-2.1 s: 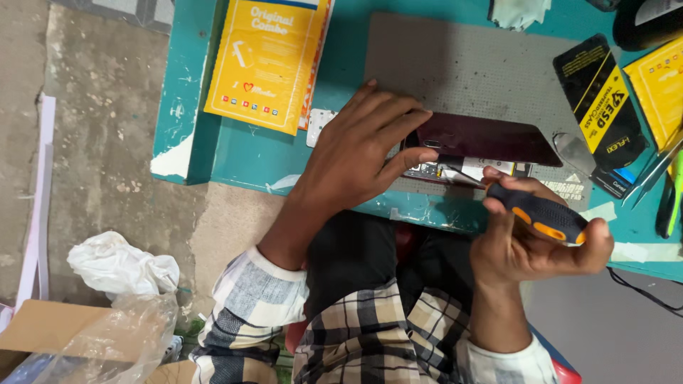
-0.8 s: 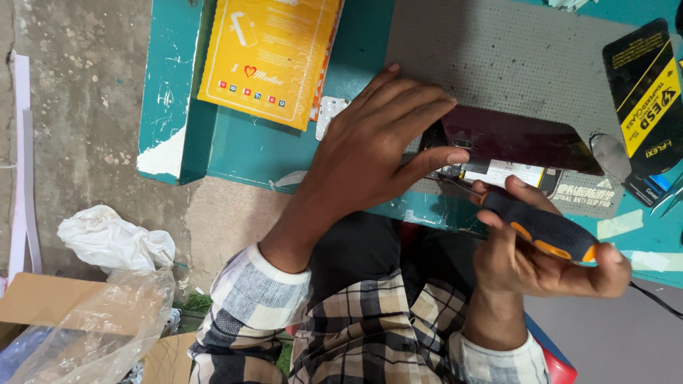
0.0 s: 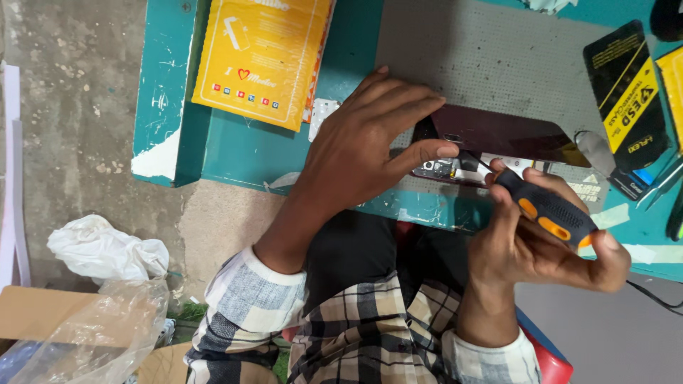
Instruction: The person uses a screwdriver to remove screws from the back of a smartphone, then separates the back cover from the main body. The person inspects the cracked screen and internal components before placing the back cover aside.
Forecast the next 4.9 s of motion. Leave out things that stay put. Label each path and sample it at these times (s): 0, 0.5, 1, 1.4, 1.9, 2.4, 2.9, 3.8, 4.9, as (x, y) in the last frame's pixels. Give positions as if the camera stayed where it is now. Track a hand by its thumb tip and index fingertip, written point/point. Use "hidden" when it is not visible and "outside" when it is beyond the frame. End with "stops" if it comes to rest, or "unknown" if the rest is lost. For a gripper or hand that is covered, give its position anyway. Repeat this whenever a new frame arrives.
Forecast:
black and orange screwdriver: (534, 203) (532, 184) (532, 161) (527, 152) (524, 149) (530, 150) (528, 149) (508, 148) (527, 145)
maroon phone back cover: (504, 134) (496, 130) (493, 126) (488, 126) (487, 126) (489, 126) (490, 125) (508, 116) (507, 115)
left hand: (453, 159)/(437, 103) (450, 150)/(431, 104) (445, 139)/(429, 102) (446, 136)/(430, 103) (446, 136)/(430, 104) (447, 137)/(432, 102) (448, 137)/(433, 104) (449, 129)/(441, 101) (453, 131)/(451, 104)
right hand: (498, 180)/(583, 226) (496, 166)/(586, 201) (494, 154)/(609, 174) (487, 150)/(597, 157) (488, 147)/(596, 150) (499, 146)/(608, 152) (490, 146)/(604, 145) (472, 155)/(559, 138) (495, 153)/(568, 139)

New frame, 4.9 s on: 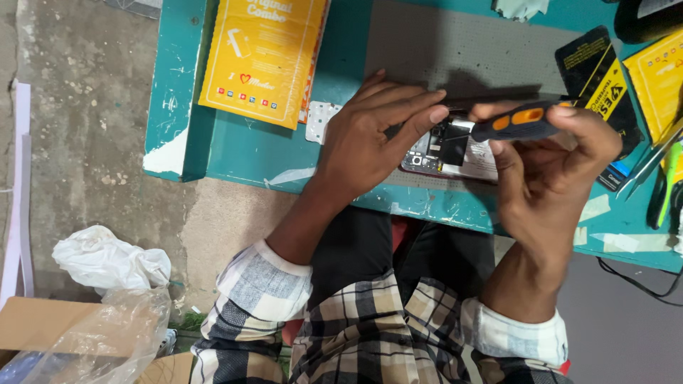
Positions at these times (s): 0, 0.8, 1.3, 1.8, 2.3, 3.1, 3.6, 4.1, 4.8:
black and orange screwdriver: (507, 126) (492, 134) (500, 134) (494, 134) (490, 133) (504, 129) (492, 136) (501, 120) (500, 128)
maroon phone back cover: (489, 103) (470, 109) (468, 107) (477, 109) (464, 109) (466, 112) (476, 114) (462, 110) (463, 110)
right hand: (481, 138)/(540, 115) (466, 147)/(530, 122) (462, 161)/(534, 117) (459, 151)/(533, 116) (465, 155)/(535, 120) (458, 156)/(549, 118) (451, 152)/(537, 119) (458, 144)/(554, 105) (463, 147)/(551, 119)

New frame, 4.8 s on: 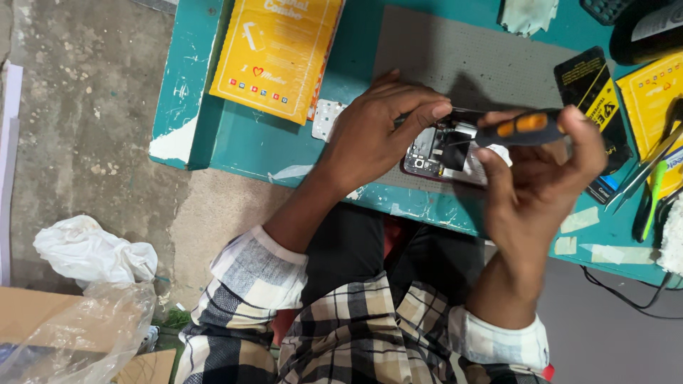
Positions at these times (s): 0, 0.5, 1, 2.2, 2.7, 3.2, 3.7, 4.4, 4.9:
black and orange screwdriver: (509, 131) (498, 140) (504, 136) (548, 147) (486, 153) (473, 146) (457, 138) (445, 147) (450, 130)
maroon phone back cover: (473, 114) (474, 114) (480, 116) (497, 117) (489, 115) (485, 113) (486, 114) (517, 121) (455, 104)
left hand: (445, 114)/(444, 102) (444, 115)/(443, 103) (445, 117)/(444, 105) (445, 115)/(444, 104) (442, 114)/(442, 104) (440, 114)/(442, 103) (440, 113)/(444, 106) (427, 117)/(445, 96) (438, 111)/(446, 100)
right hand: (471, 149)/(559, 123) (449, 155)/(542, 129) (462, 151)/(552, 125) (494, 149)/(615, 152) (442, 150)/(541, 155) (434, 150)/(525, 143) (419, 155)/(491, 130) (424, 169)/(465, 149) (418, 149)/(477, 118)

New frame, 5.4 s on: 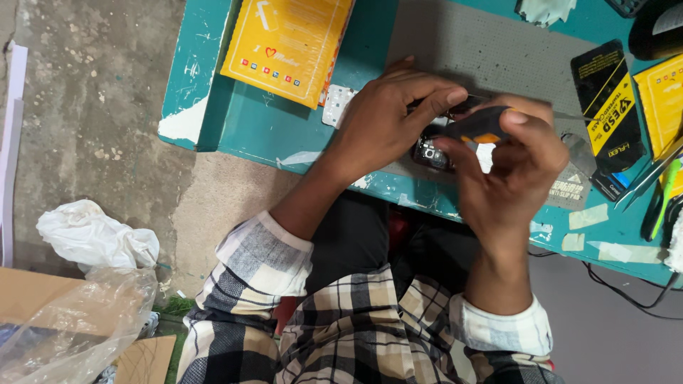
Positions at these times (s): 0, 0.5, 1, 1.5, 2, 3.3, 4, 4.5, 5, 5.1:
maroon phone back cover: (477, 100) (473, 95) (478, 92) (500, 98) (547, 112) (584, 118) (582, 120) (581, 121) (464, 97) (464, 93)
left hand: (458, 101)/(459, 89) (449, 93)/(454, 91) (445, 91)/(453, 86) (446, 93)/(453, 85) (440, 87)/(451, 86) (436, 92)/(451, 88) (435, 92)/(451, 87) (432, 93)/(449, 85) (444, 96)/(451, 91) (444, 96)/(449, 90)
right hand: (440, 146)/(513, 116) (451, 142)/(517, 111) (435, 149)/(504, 115) (443, 146)/(503, 112) (445, 149)/(497, 110) (447, 141)/(508, 90) (451, 142)/(519, 106) (435, 154)/(511, 110) (421, 150)/(508, 114) (431, 137)/(515, 104)

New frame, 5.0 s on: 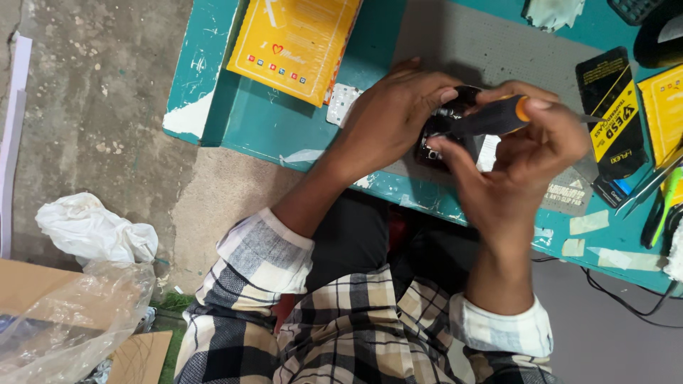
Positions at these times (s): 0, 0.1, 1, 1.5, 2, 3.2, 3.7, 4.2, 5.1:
black and orange screwdriver: (483, 119) (486, 114) (483, 124) (485, 112) (563, 116) (608, 127) (608, 126) (607, 125) (615, 131)
maroon phone back cover: (473, 94) (472, 90) (579, 121) (585, 119) (501, 99) (517, 107) (514, 112) (513, 113) (521, 107)
left hand: (452, 93)/(460, 88) (452, 93)/(457, 87) (452, 91)/(462, 89) (448, 92)/(465, 85) (455, 92)/(463, 87) (458, 96)/(462, 88) (459, 106)/(465, 89) (459, 105)/(463, 91) (458, 97)/(461, 85)
right hand: (429, 146)/(519, 109) (439, 133)/(526, 99) (441, 154)/(517, 106) (446, 142)/(524, 92) (515, 131)/(644, 105) (558, 133)/outside (561, 132)/(682, 132) (560, 132)/(682, 129) (566, 132)/outside

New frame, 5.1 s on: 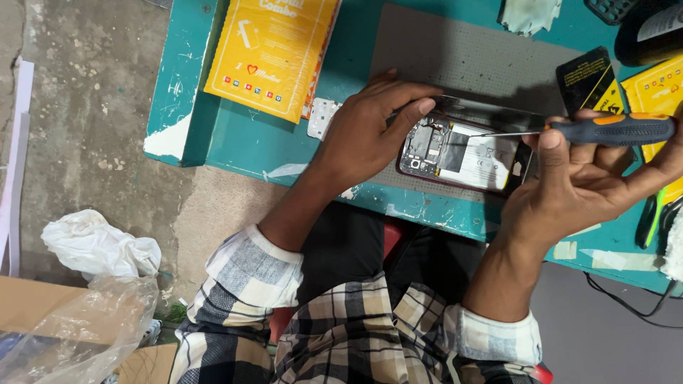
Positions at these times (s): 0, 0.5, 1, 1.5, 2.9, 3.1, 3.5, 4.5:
black and orange screwdriver: (593, 131) (592, 132) (593, 135) (672, 191) (557, 2) (526, 2) (530, 9) (488, 75)
left hand: (430, 105)/(435, 92) (431, 105)/(437, 92) (431, 107)/(437, 93) (431, 104)/(433, 92) (426, 128)/(433, 108) (425, 131)/(435, 108) (415, 133)/(431, 100) (428, 127)/(430, 96)
right hand: (545, 134)/(666, 135) (539, 141)/(663, 138) (551, 139)/(667, 144) (643, 178)/outside (533, 28)/outside (503, 36)/outside (496, 40)/outside (481, 73)/(463, 55)

